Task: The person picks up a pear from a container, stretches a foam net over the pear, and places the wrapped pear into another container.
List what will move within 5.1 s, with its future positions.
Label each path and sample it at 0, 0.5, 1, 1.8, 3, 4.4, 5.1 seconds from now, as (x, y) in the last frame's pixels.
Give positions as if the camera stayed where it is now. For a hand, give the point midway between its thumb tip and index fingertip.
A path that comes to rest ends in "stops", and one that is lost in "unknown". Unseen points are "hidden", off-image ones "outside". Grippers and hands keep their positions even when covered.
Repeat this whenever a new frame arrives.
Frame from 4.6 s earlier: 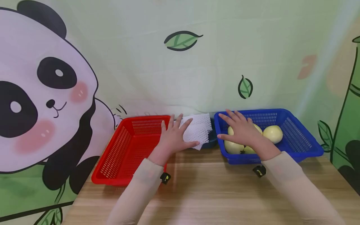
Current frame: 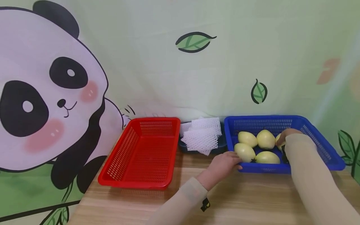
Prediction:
yellow pear: hidden hidden (283, 119) (261, 117) (222, 153) (208, 169) (206, 170)
left hand: (235, 161) (234, 161) (235, 160) (235, 160) (196, 168) (195, 198) (196, 203)

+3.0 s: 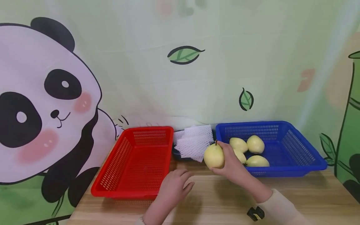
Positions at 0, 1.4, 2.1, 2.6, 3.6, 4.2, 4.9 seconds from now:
yellow pear: (214, 157) (201, 175) stops
left hand: (190, 174) (189, 204) (191, 209) (187, 203) (196, 147) (190, 145) (189, 141)
right hand: (209, 152) (197, 171) (195, 172) (196, 170) (208, 178) (208, 186) (210, 185)

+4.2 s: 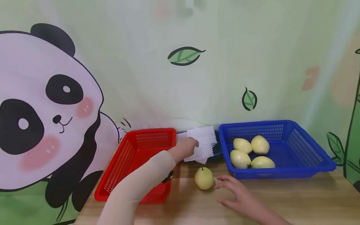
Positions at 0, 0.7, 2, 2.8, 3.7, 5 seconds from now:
white foam net sleeve: (200, 148) (198, 143) (199, 126) (203, 146) (208, 155) (209, 170)
left hand: (193, 146) (192, 142) (189, 123) (195, 142) (200, 151) (196, 173)
right hand: (211, 189) (214, 188) (210, 162) (203, 154) (210, 154) (215, 169)

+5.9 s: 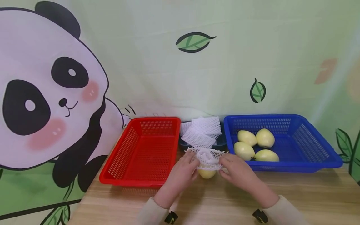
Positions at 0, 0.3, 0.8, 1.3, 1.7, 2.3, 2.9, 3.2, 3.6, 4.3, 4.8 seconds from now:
yellow pear: (207, 169) (207, 169) (207, 169) (207, 169) (207, 169) (209, 166) (209, 165) (209, 164) (210, 164) (210, 164) (207, 157)
white foam net sleeve: (206, 158) (208, 158) (208, 161) (207, 163) (208, 166) (208, 170) (209, 169) (209, 169) (211, 168) (210, 169) (207, 161)
left hand: (193, 162) (195, 165) (195, 168) (196, 168) (195, 172) (198, 173) (197, 166) (202, 157) (206, 158) (205, 160) (201, 152)
right hand: (215, 163) (215, 165) (215, 171) (214, 169) (213, 172) (211, 176) (218, 179) (224, 182) (227, 181) (229, 180) (227, 170)

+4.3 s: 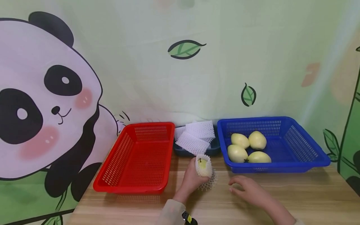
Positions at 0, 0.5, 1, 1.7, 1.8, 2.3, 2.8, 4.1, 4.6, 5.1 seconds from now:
yellow pear: (204, 167) (200, 159) (187, 143) (168, 128) (165, 126) (150, 122) (146, 122) (161, 144) stops
white foam net sleeve: (205, 172) (201, 164) (187, 148) (168, 133) (165, 131) (150, 126) (146, 126) (161, 147) stops
left hand: (199, 164) (196, 155) (184, 139) (166, 127) (163, 125) (149, 120) (148, 121) (162, 139) stops
right hand: (223, 182) (221, 172) (188, 175) (162, 182) stops

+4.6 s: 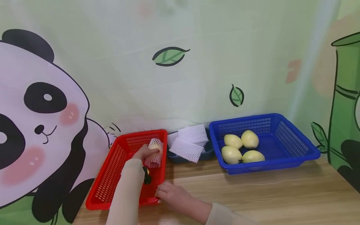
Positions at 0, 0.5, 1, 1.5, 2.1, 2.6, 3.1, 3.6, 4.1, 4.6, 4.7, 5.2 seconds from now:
yellow pear: (155, 151) (155, 152) (137, 157) stops
white foam net sleeve: (155, 153) (154, 154) (137, 157) stops
left hand: (156, 146) (155, 146) (149, 133) (150, 146) (162, 162) (183, 171) (202, 170) (213, 166) (223, 164) stops
right hand: (157, 193) (157, 192) (156, 192) (157, 193) (191, 176) (220, 152) (229, 134) (234, 126) (237, 121) unknown

